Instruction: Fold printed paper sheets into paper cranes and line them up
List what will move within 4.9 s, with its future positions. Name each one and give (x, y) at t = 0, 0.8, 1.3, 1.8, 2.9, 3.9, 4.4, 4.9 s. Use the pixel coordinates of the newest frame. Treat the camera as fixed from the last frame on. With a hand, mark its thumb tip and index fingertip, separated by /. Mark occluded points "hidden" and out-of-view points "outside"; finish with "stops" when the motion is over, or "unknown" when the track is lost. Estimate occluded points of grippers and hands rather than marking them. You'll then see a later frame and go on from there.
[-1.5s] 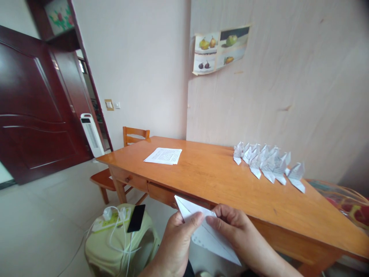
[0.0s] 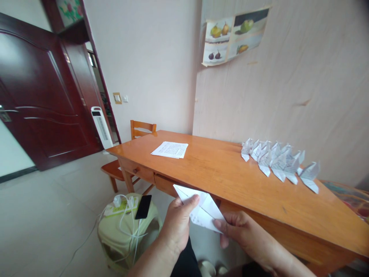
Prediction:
diamond-shaped folded printed paper: (202, 209) (199, 207) (201, 210) (200, 210) (201, 209) (210, 221) (208, 221) (215, 209)
left hand: (200, 196)/(201, 195) (197, 195)/(199, 193) (183, 184)/(186, 184) (179, 183)/(183, 185) (199, 209)/(201, 201) (200, 203)/(205, 201) (199, 201)/(203, 201) (196, 193)/(196, 194)
right hand: (216, 222)/(225, 246) (212, 220)/(222, 243) (217, 225)/(227, 253) (216, 224)/(227, 253) (221, 230)/(220, 205) (219, 223)/(219, 232) (217, 232)/(224, 248) (226, 213)/(231, 225)

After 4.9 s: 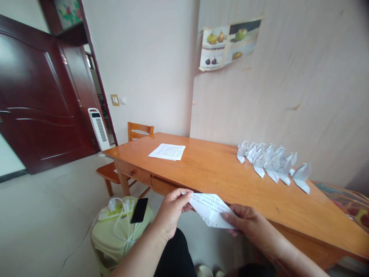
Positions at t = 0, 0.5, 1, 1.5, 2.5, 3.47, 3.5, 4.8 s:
diamond-shaped folded printed paper: (212, 210) (221, 186) (223, 188) (222, 187) (222, 175) (225, 177) (226, 177) (222, 177)
left hand: (193, 194)/(193, 195) (203, 179)/(204, 180) (217, 187)/(223, 187) (218, 186)/(221, 190) (218, 178)/(226, 179) (219, 175)/(223, 175) (219, 175)/(223, 175) (214, 172)/(221, 172)
right hand: (222, 214)/(227, 226) (232, 185)/(236, 188) (234, 187)/(235, 190) (228, 191)/(223, 181) (222, 185)/(221, 174) (232, 156)/(230, 164) (231, 157)/(230, 165) (227, 179)/(223, 180)

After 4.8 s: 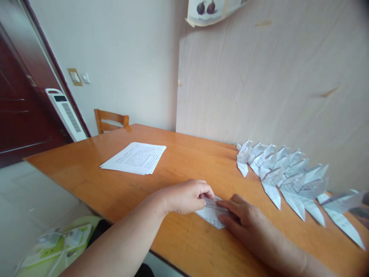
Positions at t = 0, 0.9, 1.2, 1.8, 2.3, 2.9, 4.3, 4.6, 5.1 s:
left hand: (202, 203)/(214, 202) (194, 156)/(199, 156) (193, 154)/(206, 157) (207, 178)/(208, 178) (189, 174)/(196, 174) (206, 186)/(205, 184) (206, 223)/(216, 218) (207, 221)/(216, 218) (207, 219)/(213, 220)
right hand: (224, 217)/(217, 216) (225, 214)/(217, 211) (222, 220)/(216, 217) (221, 221)/(217, 219) (222, 221)/(213, 212) (221, 221)/(216, 217) (230, 225)/(224, 222) (226, 226)/(224, 224) (226, 222)/(227, 229)

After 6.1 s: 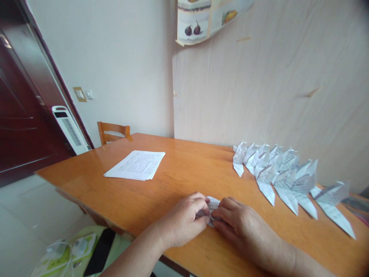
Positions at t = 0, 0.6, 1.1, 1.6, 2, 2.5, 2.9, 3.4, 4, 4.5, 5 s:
left hand: (207, 219)/(211, 220) (201, 222)/(207, 219) (207, 214)/(205, 220) (207, 211)/(206, 218) (207, 212)/(205, 218) (204, 223)/(208, 220) (204, 221)/(207, 221) (206, 213)/(206, 220) (204, 213)/(205, 217) (206, 212)/(206, 217) (204, 215)/(209, 213)
right hand: (217, 223)/(213, 225) (217, 219)/(216, 227) (215, 214)/(217, 224) (219, 211)/(222, 219) (219, 213)/(221, 219) (219, 220)/(215, 223) (217, 221)/(212, 226) (217, 213)/(221, 224) (219, 213)/(225, 220) (220, 211)/(225, 220) (220, 214)/(224, 218)

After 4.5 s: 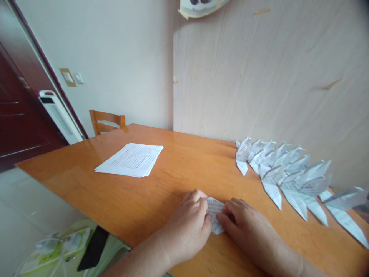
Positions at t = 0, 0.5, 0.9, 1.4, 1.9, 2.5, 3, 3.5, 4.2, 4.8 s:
left hand: (207, 215)/(208, 221) (205, 219)/(211, 218) (205, 217)/(215, 222) (207, 218)/(216, 221) (205, 219)/(215, 220) (202, 218)/(214, 221) (195, 219)/(210, 217) (197, 219)/(210, 216) (197, 219)/(211, 216) (197, 215)/(210, 208)
right hand: (222, 214)/(227, 224) (222, 217)/(226, 221) (220, 215)/(227, 221) (231, 218)/(239, 220) (233, 212)/(233, 217) (217, 218)/(224, 221) (218, 221)/(221, 221) (215, 218)/(220, 220) (211, 217)/(220, 218) (206, 219)/(218, 219)

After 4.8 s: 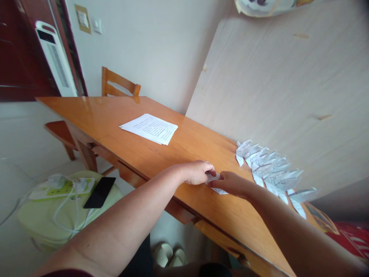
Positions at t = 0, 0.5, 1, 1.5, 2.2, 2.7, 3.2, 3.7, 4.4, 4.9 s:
left hand: (206, 180)/(216, 178) (206, 178)/(216, 178) (212, 178)/(214, 180) (208, 182)/(215, 180) (209, 181)/(218, 186) (209, 181)/(218, 185) (212, 187)/(218, 186) (213, 183)/(218, 185) (236, 208)/(222, 184) (197, 188)/(216, 188)
right hand: (210, 185)/(218, 188) (217, 184)/(221, 187) (214, 187)/(221, 187) (221, 190)/(221, 188) (221, 189)/(225, 188) (231, 193)/(234, 190) (238, 178)/(235, 174) (234, 186)/(229, 179) (234, 182)/(226, 169) (234, 183)/(225, 175)

